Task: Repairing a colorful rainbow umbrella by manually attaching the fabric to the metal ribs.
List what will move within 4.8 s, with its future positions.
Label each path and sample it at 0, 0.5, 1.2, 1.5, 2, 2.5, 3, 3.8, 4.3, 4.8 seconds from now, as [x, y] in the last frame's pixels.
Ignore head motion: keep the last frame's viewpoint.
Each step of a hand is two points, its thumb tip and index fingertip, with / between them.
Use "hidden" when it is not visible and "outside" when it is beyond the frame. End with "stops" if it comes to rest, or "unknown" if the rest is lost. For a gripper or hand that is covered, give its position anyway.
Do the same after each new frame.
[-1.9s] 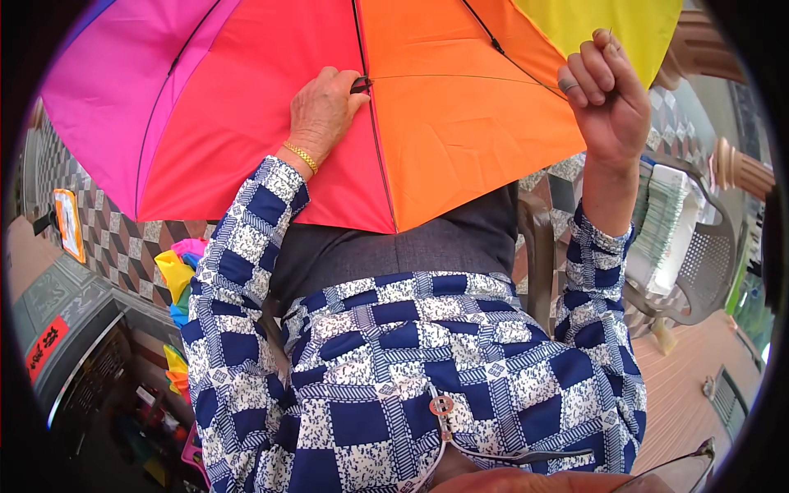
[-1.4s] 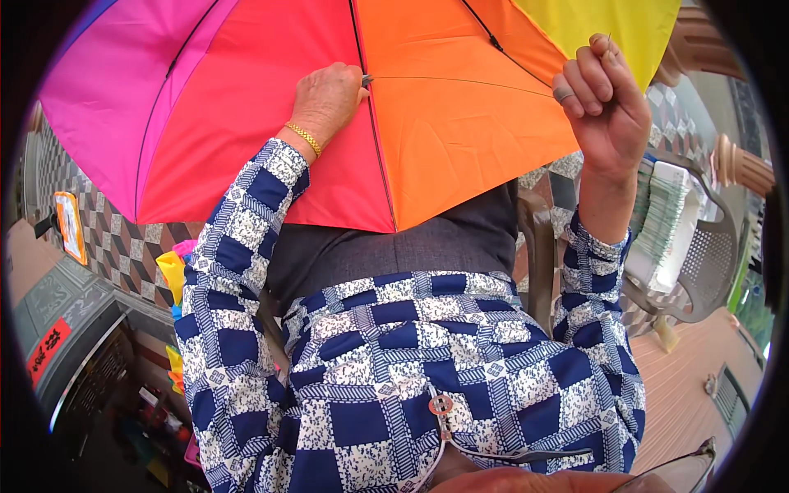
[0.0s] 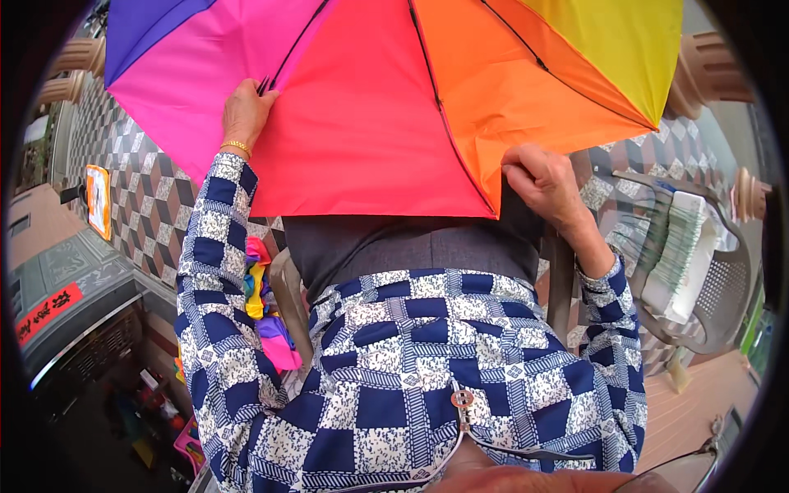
rainbow umbrella: [382, 80] [396, 85] [407, 93] [419, 79] [429, 74] [431, 72] [431, 77] stops
black thread snips: [263, 88] [305, 137] [328, 87] [382, 59] [394, 57] [398, 57] [397, 53] [401, 43] [390, 51] [393, 52]
sewing needle with dark thread: [503, 164] [502, 221] [484, 242] [506, 195] [452, 44] [440, 46] [427, 40] [428, 39] [414, 40] [414, 37]
left hand: [273, 91]/[257, 89] [300, 143]/[289, 134] [344, 94]/[334, 94] [406, 57]/[404, 61] [415, 50]/[414, 52] [416, 49]/[416, 52] [415, 45]/[416, 48] [420, 35]/[421, 40] [402, 38]/[406, 45] [403, 37]/[408, 45]
right hand: [510, 174]/[511, 169] [509, 229]/[509, 224] [496, 255]/[493, 248] [518, 205]/[512, 199] [459, 43]/[456, 43] [449, 43]/[448, 43] [437, 35]/[436, 38] [433, 35]/[435, 36] [429, 54]/[441, 53] [432, 56]/[441, 57]

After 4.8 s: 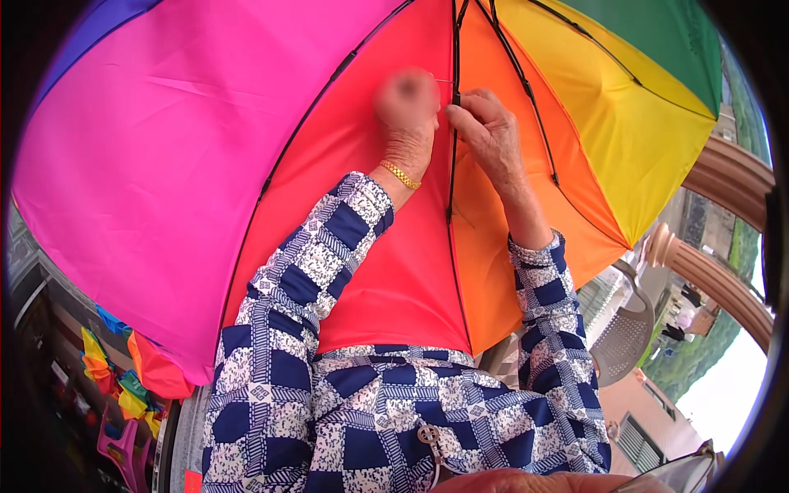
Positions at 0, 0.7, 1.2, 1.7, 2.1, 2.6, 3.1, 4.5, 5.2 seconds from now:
black thread snips: [408, 88] [417, 87] [413, 87] [404, 88] [416, 88] [417, 91] [414, 82] [421, 86] [424, 81]
sewing needle with dark thread: [443, 81] [450, 91] [468, 86] [537, 99] [463, 90] [449, 83] [448, 84] [460, 82] [471, 84]
left hand: [429, 75]/[431, 87] [435, 73]/[434, 82] [438, 79]/[436, 89] [431, 83]/[432, 93] [437, 85]/[437, 95] [440, 81]/[437, 85] [437, 76]/[432, 80] [442, 80]/[439, 85] [450, 81]/[445, 85]
right hand: [451, 112]/[457, 113] [447, 112]/[452, 108] [482, 83]/[481, 85] [560, 108]/[558, 103] [475, 93]/[474, 92] [463, 85]/[461, 83] [458, 91]/[461, 84] [471, 102]/[471, 102] [485, 102]/[483, 97]

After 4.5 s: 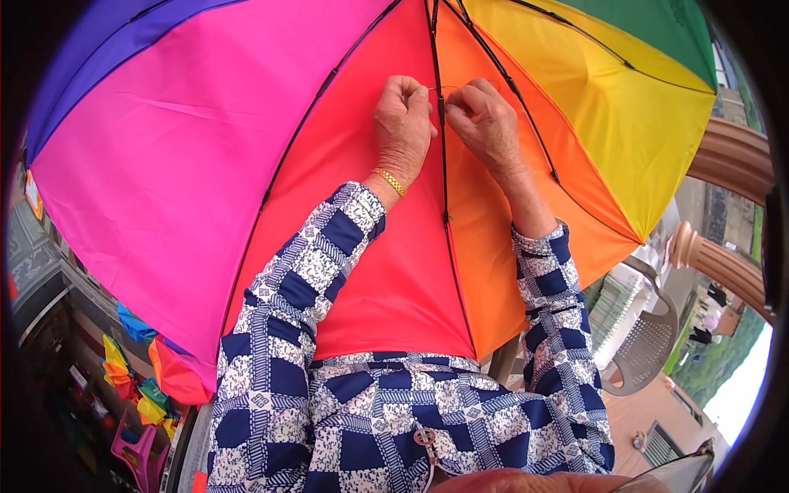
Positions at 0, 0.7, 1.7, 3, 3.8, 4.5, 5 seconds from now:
rainbow umbrella: [434, 136] [433, 140] [373, 97] [403, 122] [397, 130] [406, 126] [420, 129]
black thread snips: [404, 96] [408, 91] [428, 93] [401, 67] [407, 67] [430, 50] [431, 55]
sewing needle with dark thread: [441, 88] [454, 89] [593, 91] [460, 78] [504, 73] [478, 102] [452, 77]
left hand: [423, 88]/[421, 93] [433, 88]/[429, 92] [446, 96]/[434, 68] [435, 48]/[430, 50] [421, 84]/[410, 85] [450, 68]/[439, 66] [464, 66]/[457, 65]
right hand: [455, 106]/[456, 106] [469, 104]/[467, 100] [600, 97]/[597, 97] [472, 78]/[464, 74] [512, 82]/[508, 76] [489, 104]/[485, 101] [457, 89]/[452, 79]

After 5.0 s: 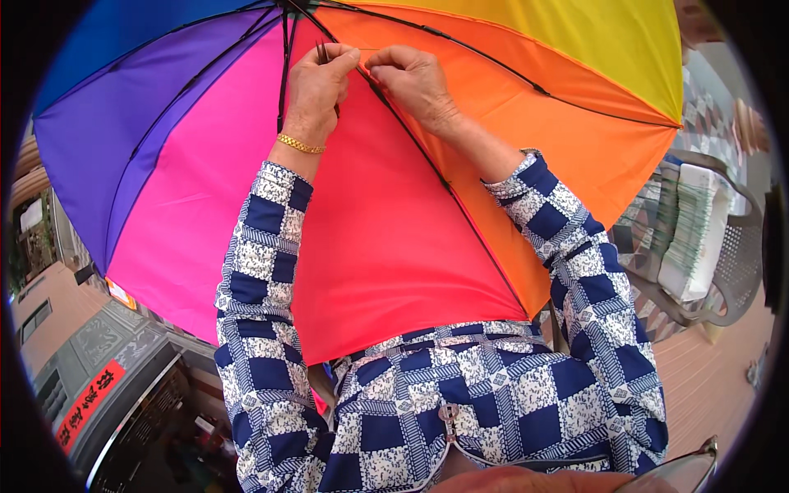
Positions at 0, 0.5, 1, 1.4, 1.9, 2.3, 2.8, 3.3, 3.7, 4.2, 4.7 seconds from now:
rainbow umbrella: [357, 123] [360, 127] [359, 133] [355, 139] [356, 141] [352, 149] [358, 152] [353, 157] [360, 124] stops
black thread snips: [325, 64] [335, 66] [363, 77] [341, 66] [320, 81] [349, 73] [365, 60] [352, 76] [353, 82] stops
sewing needle with dark thread: [365, 64] [392, 59] [435, 45] [432, 44] [424, 62] [423, 46] [435, 49] [448, 35] outside outside outside
left hand: [358, 52]/[354, 55] [356, 61]/[352, 65] [364, 78]/[356, 73] [360, 71]/[351, 69] [352, 65]/[347, 73] [362, 78]/[349, 77] [375, 72]/[355, 72] [367, 79]/[350, 74] [365, 84]/[345, 79] [352, 98]/[334, 89] [345, 95]/[332, 94]
right hand: [374, 71]/[368, 66] [429, 19]/[418, 14] outside outside [434, 13]/[433, 12] outside outside outside outside outside outside

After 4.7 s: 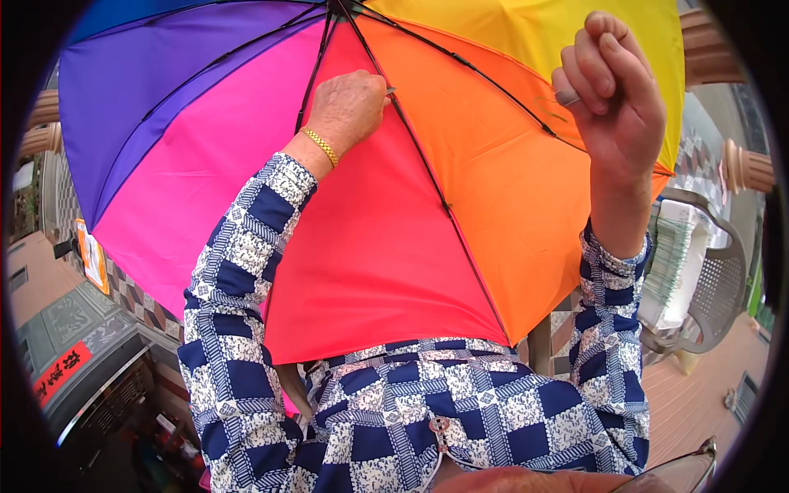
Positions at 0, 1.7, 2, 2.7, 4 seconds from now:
rainbow umbrella: [382, 136] [355, 100] [331, 105] [268, 147] [332, 123]
black thread snips: [388, 91] [259, 226] [252, 225] [236, 270] hidden
sewing needle with dark thread: [592, 20] hidden hidden hidden [375, 332]
left hand: [378, 101]/[365, 98] [275, 224]/[277, 223] [266, 224]/[267, 224] [251, 272]/[253, 269] outside

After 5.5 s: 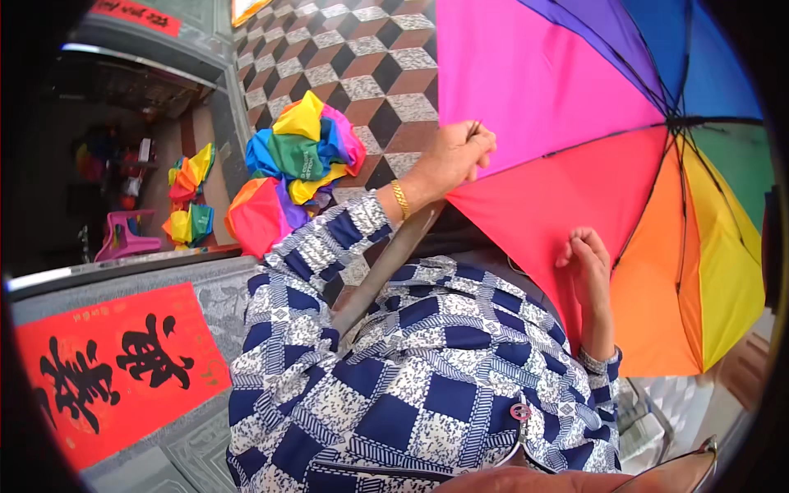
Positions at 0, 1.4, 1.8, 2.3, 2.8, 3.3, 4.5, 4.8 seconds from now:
rainbow umbrella: [629, 160] [624, 169] [600, 151] [590, 151] [581, 150] [580, 152] [573, 150] [573, 150]
black thread snips: [472, 133] [562, 156] [568, 149] [559, 157] [549, 165] [548, 166] [550, 158] [548, 156]
sewing needle with dark thread: hidden [622, 351] [675, 337] [605, 196] [588, 172] [582, 170] [576, 163] [572, 161]
left hand: [491, 137]/[492, 148] [558, 160]/[549, 151] [585, 160]/[578, 166] unknown
right hand: [577, 241]/[573, 238] [623, 364]/[626, 364] [669, 351]/[674, 348] [615, 200]/[610, 197] [594, 185]/[592, 178] [591, 184]/[588, 179] [583, 169]/[581, 166] [572, 170]/[576, 174]

